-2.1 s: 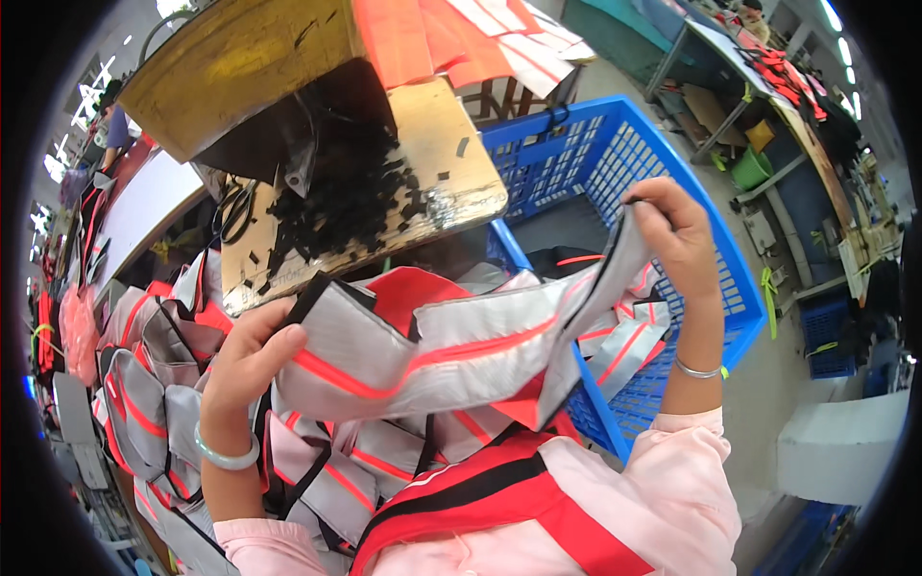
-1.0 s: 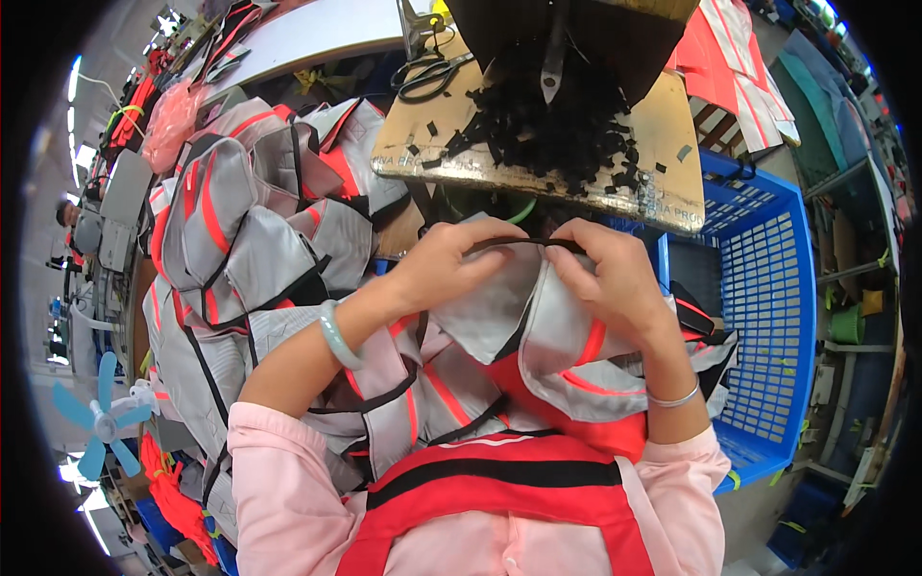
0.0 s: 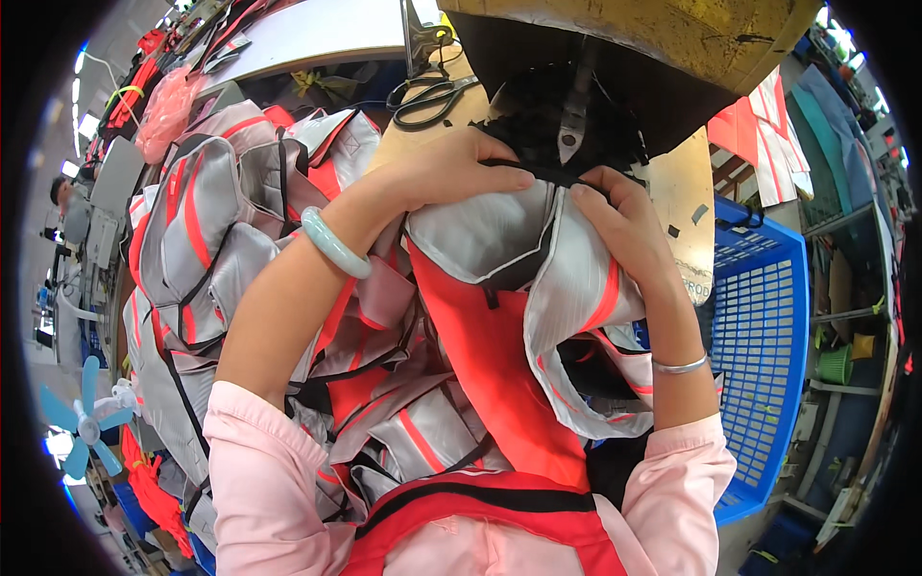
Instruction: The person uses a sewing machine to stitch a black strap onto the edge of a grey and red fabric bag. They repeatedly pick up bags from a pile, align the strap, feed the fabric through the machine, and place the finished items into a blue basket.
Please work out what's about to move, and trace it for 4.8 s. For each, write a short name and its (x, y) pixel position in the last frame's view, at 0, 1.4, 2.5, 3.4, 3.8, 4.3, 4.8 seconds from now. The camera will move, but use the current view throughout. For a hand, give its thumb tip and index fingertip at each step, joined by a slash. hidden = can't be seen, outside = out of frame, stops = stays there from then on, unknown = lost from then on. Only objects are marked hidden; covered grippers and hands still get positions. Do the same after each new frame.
grey and red fabric bag piece: (521, 281) (537, 434) (440, 537) (458, 454) (462, 454) (514, 437) (495, 354)
left hand: (528, 183)/(513, 180) (577, 341)/(553, 328) (444, 528)/(466, 504) (528, 402)/(518, 394) (509, 479)/(504, 409) (501, 374)/(529, 328) (518, 242)/(525, 236)
right hand: (581, 194)/(576, 193) (574, 461)/(568, 419) (582, 526)/(572, 522) (547, 457)/(552, 453) (528, 423)/(541, 420) (561, 358)/(567, 351) (593, 244)/(593, 239)

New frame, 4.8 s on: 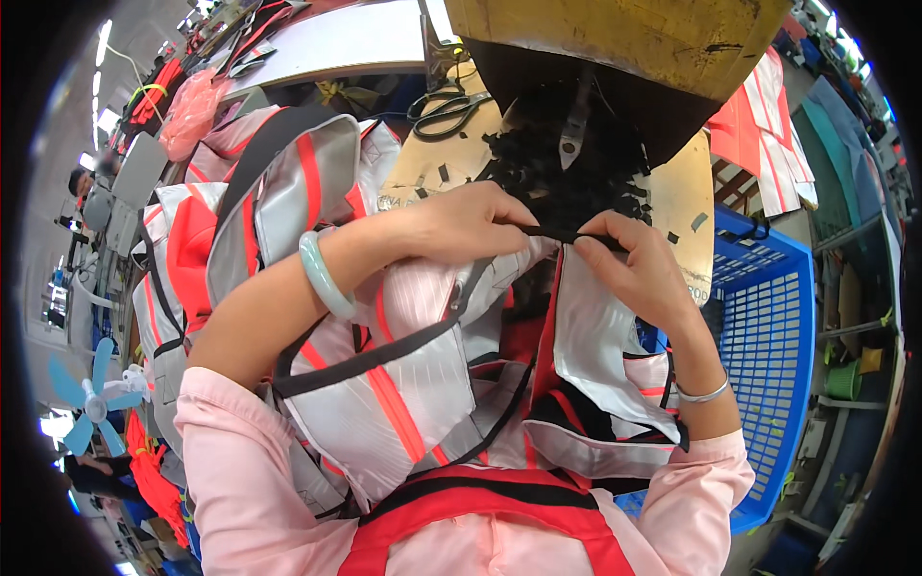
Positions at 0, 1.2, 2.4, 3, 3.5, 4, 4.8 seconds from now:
grey and red fabric bag piece: (497, 346) (477, 297) (441, 396) hidden hidden hidden hidden
grey and red fabric bag piece: (274, 202) (274, 202) (274, 202) (243, 247) (157, 456) (215, 488) (513, 468)
left hand: (520, 242)/(528, 238) (529, 179)/(520, 177) (489, 373)/(489, 314) (315, 207)/(292, 145) unknown
right hand: (589, 245)/(590, 241) (591, 186)/(593, 188) (863, 436)/(875, 420) (513, 435)/(503, 409) (465, 386)/(453, 341) (553, 374)/(566, 320) (603, 453)/(588, 448)

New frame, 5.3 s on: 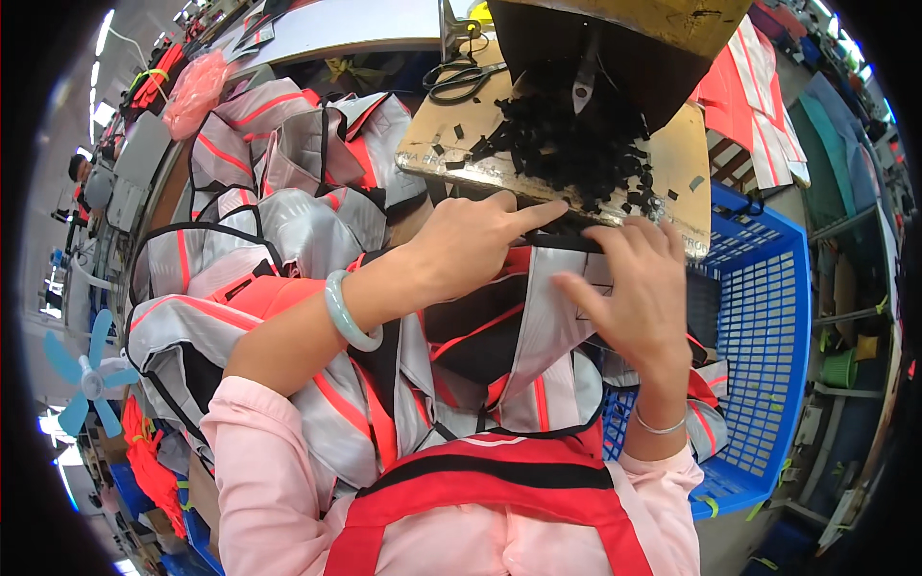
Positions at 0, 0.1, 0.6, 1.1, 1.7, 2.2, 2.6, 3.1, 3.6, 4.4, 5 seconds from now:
grey and red fabric bag piece: (511, 331) (510, 341) (515, 350) (527, 345) (523, 240) (529, 213) (535, 205) (544, 195) (534, 293) (556, 398) (549, 271)
left hand: (513, 249)/(549, 212) (515, 265)/(550, 230) (541, 294)/(531, 291) (534, 298)/(529, 297) (547, 157)/(547, 160) (557, 129)/(556, 134) (557, 121)/(556, 126) (552, 113)/(552, 118) (584, 241)/(572, 228) (587, 380)/(600, 360) (545, 198)/(545, 187)
right hand: (573, 277)/(599, 241) (542, 287)/(566, 255) (580, 316)/(583, 298) (590, 324)/(587, 318) (590, 181)/(586, 189) (597, 149)/(593, 158) (599, 140)/(595, 150) (609, 137)/(605, 145) (700, 318)/(690, 300) (600, 372)/(621, 351) (592, 220)/(596, 204)

